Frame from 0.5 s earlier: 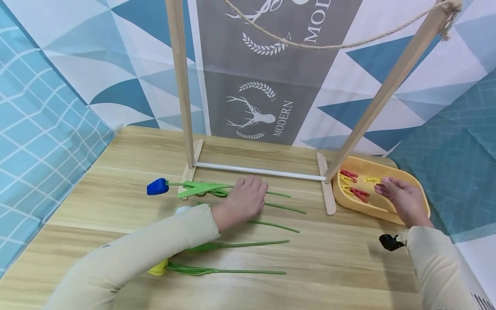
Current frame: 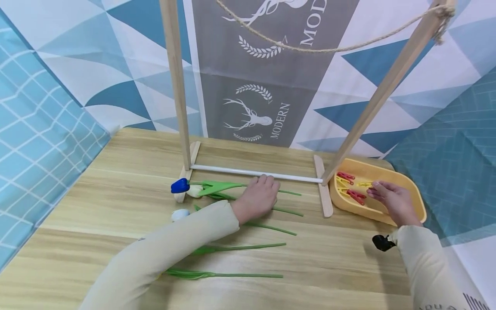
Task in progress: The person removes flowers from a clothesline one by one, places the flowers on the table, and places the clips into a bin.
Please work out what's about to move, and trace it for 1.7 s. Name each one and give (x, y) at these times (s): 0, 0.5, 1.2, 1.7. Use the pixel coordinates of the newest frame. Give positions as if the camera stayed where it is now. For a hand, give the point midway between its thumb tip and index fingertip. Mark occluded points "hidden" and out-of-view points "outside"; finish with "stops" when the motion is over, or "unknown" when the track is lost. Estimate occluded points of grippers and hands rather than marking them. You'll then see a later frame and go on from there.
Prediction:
blue tulip with green stem: (231, 185) (244, 183) stops
left hand: (269, 195) (282, 194) stops

